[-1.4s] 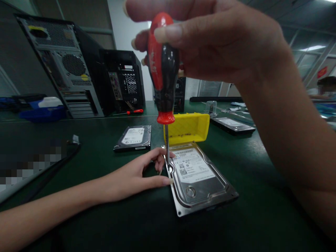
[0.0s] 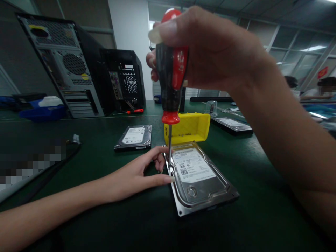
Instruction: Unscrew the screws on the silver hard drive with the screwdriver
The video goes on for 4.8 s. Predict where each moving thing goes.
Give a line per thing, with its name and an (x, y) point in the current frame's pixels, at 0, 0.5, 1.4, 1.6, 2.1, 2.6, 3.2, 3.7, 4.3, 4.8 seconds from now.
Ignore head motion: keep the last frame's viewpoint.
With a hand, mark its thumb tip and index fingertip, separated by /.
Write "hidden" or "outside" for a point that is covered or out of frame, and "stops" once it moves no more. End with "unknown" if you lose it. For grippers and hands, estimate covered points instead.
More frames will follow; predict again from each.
red and black screwdriver: (171, 87) (170, 90) (167, 88) (162, 90) (165, 87) (161, 86) (168, 86) (168, 90) (175, 86) (185, 88)
right hand: (162, 31)/(164, 51) (178, 37)/(160, 40) (163, 31)/(147, 46) (163, 29)/(136, 36) (153, 24)/(141, 71) (164, 18)/(130, 30) (160, 10)/(131, 26) (168, 30)/(149, 53) (165, 18)/(155, 48) (157, 25)/(156, 45)

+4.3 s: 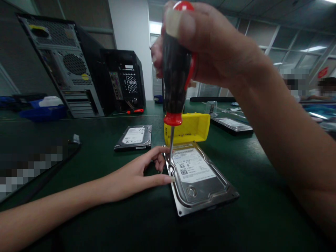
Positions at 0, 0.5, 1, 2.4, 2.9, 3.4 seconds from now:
red and black screwdriver: (175, 87) (185, 88) (177, 87) (162, 92) (162, 92) (168, 90)
right hand: (165, 19)/(155, 49) (158, 26)/(156, 46) (179, 45)/(148, 36) (154, 67)/(133, 37) (158, 68)/(134, 35) (143, 76)/(148, 56)

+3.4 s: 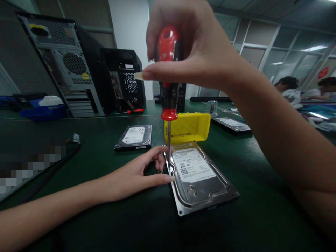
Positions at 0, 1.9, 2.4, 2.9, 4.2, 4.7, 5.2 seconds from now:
red and black screwdriver: (169, 90) (175, 86) (175, 86) hidden hidden (185, 88) (173, 87)
right hand: (144, 75)/(148, 55) (153, 12)/(163, 52) (159, 14)/(162, 45) unknown

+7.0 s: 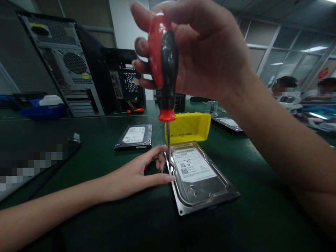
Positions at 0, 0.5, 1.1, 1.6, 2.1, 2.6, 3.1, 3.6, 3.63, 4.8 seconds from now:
red and black screwdriver: (165, 85) (176, 88) (172, 86) (166, 89) (166, 88) (169, 87) (177, 88) stops
right hand: (167, 10)/(136, 15) (171, 11)/(141, 28) (161, 27)/(151, 51) (165, 53)/(142, 41) (154, 52)/(135, 28) (176, 53)/(130, 13) (194, 55)/(141, 4) (183, 58)/(144, 27) (181, 58)/(145, 29) (166, 45)/(144, 28)

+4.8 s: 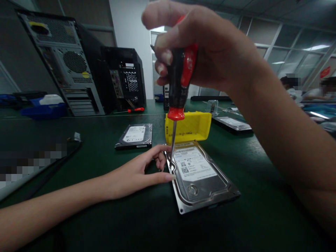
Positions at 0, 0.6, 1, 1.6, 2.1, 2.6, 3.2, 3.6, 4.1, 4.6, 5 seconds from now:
red and black screwdriver: (179, 87) (173, 87) (174, 87) (174, 87) (175, 87) (175, 86) (173, 85) (177, 86) (179, 85) (169, 84) (160, 86)
right hand: (167, 42)/(143, 24) (176, 49)/(138, 46) (171, 61)/(155, 55) (176, 60)/(159, 57) unknown

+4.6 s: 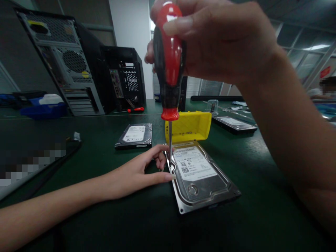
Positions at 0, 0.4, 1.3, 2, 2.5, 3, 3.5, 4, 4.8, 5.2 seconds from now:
red and black screwdriver: (170, 83) (160, 85) (170, 83) (173, 85) (167, 84) (174, 85) (174, 86) (167, 85) (168, 86) (161, 86)
right hand: (171, 31)/(161, 28) (162, 33)/(132, 17) (168, 15)/(152, 34) (168, 26)/(160, 43) (162, 24)/(136, 17) (168, 14)/(158, 19) (160, 21)/(153, 35) (159, 1)/(137, 24) (163, 8)/(145, 29) (158, 12)/(134, 20)

